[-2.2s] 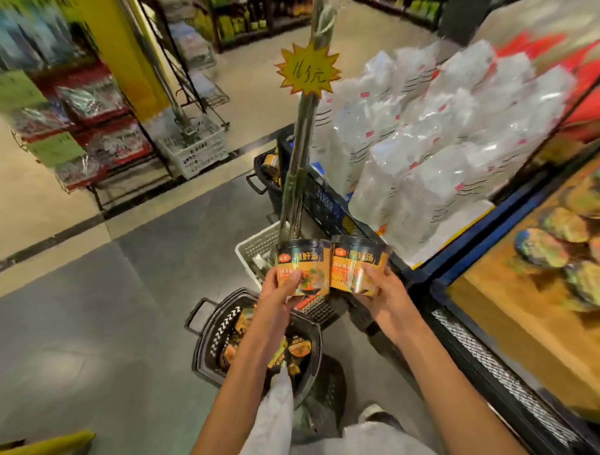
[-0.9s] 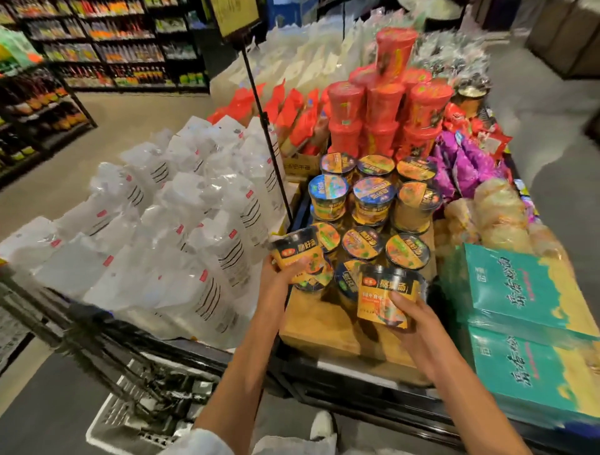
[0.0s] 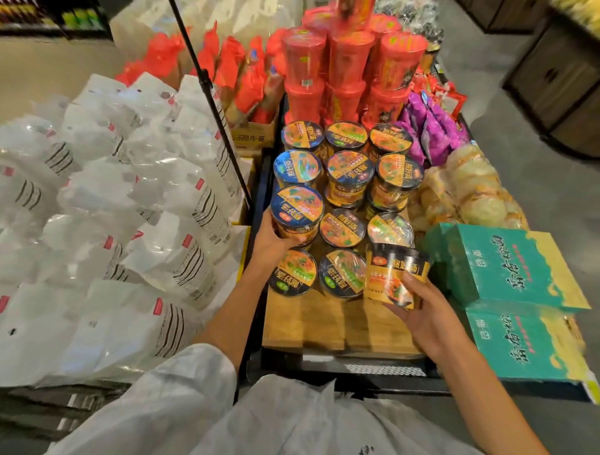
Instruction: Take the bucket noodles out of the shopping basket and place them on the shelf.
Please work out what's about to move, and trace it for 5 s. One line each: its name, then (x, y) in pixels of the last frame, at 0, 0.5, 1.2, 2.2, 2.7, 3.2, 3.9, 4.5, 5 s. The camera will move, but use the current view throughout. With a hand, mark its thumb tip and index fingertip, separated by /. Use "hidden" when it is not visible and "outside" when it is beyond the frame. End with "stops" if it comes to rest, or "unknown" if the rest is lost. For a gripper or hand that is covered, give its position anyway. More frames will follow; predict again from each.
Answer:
yellow noodle cup with black lid: (396, 276) (388, 275) (374, 232) (348, 215) stops
left hand: (307, 239)/(281, 207) (303, 237)/(276, 204) (290, 256)/(268, 242) (290, 258)/(277, 250) (289, 259)/(268, 245) (255, 370)/(229, 354) outside outside outside
right hand: (401, 277)/(395, 269) (392, 276)/(387, 264) (363, 228)/(378, 223) (334, 233)/(364, 211) (355, 253)/(371, 234) (312, 339)/(308, 306) outside outside outside

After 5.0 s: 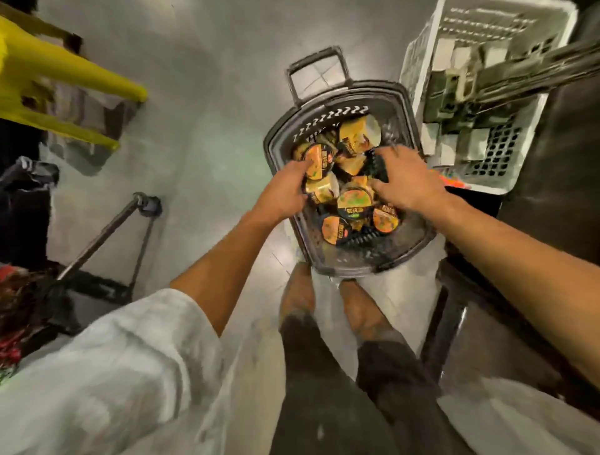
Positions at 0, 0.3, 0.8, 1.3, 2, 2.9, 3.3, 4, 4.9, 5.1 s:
yellow noodle cup with black lid: (317, 161) (319, 160) (321, 162) (323, 168) (396, 170) hidden hidden hidden outside outside
yellow noodle cup with black lid: (359, 134) (355, 134) (353, 138) (364, 154) (467, 185) outside outside outside outside outside
left hand: (303, 198)/(310, 170) (307, 170)/(316, 145) (305, 176)/(319, 141) (337, 171)/(324, 152) (403, 146)/(389, 151) unknown
right hand: (368, 181)/(381, 152) (362, 166)/(359, 133) (362, 150)/(357, 120) (354, 173)/(381, 143) (479, 210)/(483, 186) unknown

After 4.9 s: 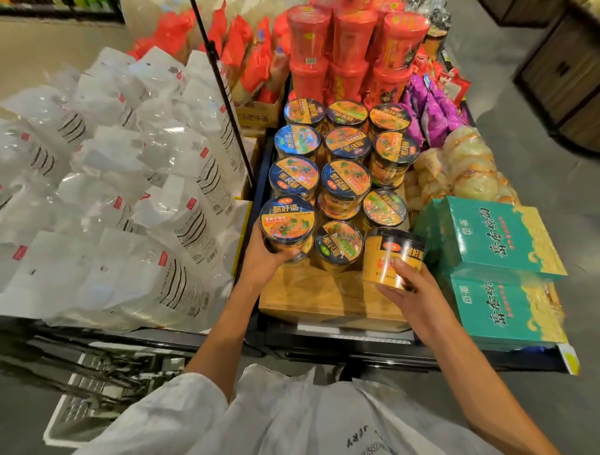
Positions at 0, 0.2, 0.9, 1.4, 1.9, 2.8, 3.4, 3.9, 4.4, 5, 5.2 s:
yellow noodle cup with black lid: (393, 259) (390, 259) (402, 207) (396, 191) stops
left hand: (300, 254)/(275, 215) (302, 254)/(275, 216) (294, 298)/(276, 274) (293, 298)/(276, 276) (292, 298)/(275, 275) (281, 293)/(258, 269) outside outside outside outside outside
right hand: (393, 264)/(394, 252) (390, 264)/(393, 252) (389, 210)/(413, 203) (375, 206)/(412, 190) (375, 210)/(414, 190) (362, 267)/(370, 245) (304, 422)/(295, 384) outside outside outside outside

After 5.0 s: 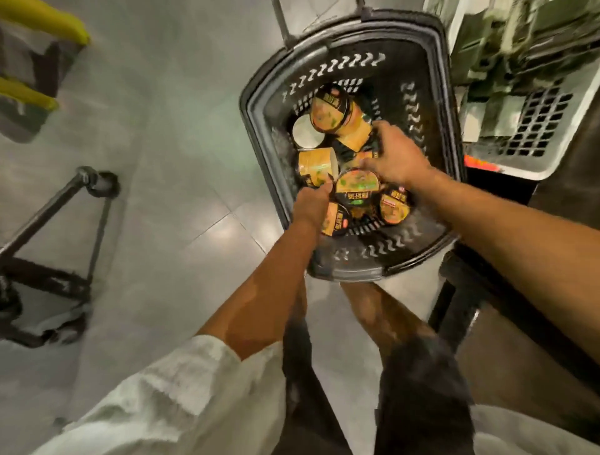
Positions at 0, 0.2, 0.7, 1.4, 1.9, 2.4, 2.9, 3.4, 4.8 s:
yellow noodle cup with green label: (318, 166) (317, 164) (320, 161) (382, 160) hidden hidden hidden hidden outside
yellow noodle cup with black lid: (334, 111) (337, 113) (337, 106) (566, 156) hidden hidden hidden hidden outside
left hand: (330, 183)/(326, 197) (322, 171)/(322, 178) (322, 156)/(319, 168) (374, 187)/(362, 167) unknown
right hand: (358, 166)/(372, 132) (347, 143)/(361, 107) (336, 135)/(352, 99) outside unknown

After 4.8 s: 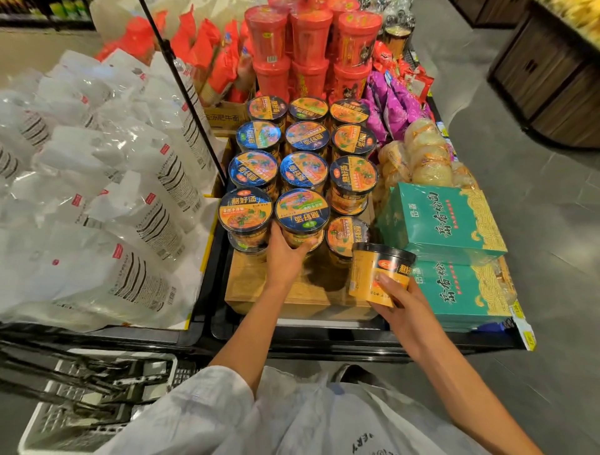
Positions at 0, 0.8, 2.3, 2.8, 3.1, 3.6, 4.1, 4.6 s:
yellow noodle cup with black lid: (381, 275) (361, 251) (356, 219) stops
left hand: (315, 240)/(283, 213) (265, 278)/(244, 266) (255, 293)/(229, 286) (232, 359)/(200, 342) outside outside outside outside
right hand: (379, 280)/(381, 267) (360, 261)/(366, 246) (344, 265)/(379, 236) (311, 331)/(316, 292) (239, 441)/(234, 382) outside outside outside

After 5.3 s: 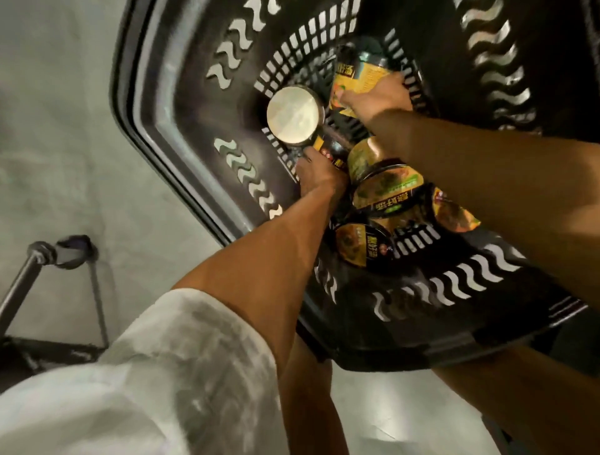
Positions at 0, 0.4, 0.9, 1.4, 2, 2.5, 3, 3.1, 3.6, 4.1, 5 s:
yellow noodle cup with black lid: (330, 150) (332, 148) (319, 163) hidden hidden hidden hidden hidden hidden hidden hidden
yellow noodle cup with black lid: (361, 81) (369, 67) outside hidden hidden hidden hidden hidden hidden hidden hidden
left hand: (339, 168)/(310, 154) (346, 165)/(304, 153) (395, 180)/(284, 181) unknown
right hand: (336, 89)/(389, 82) (343, 80)/(397, 58) outside/(584, 1) unknown

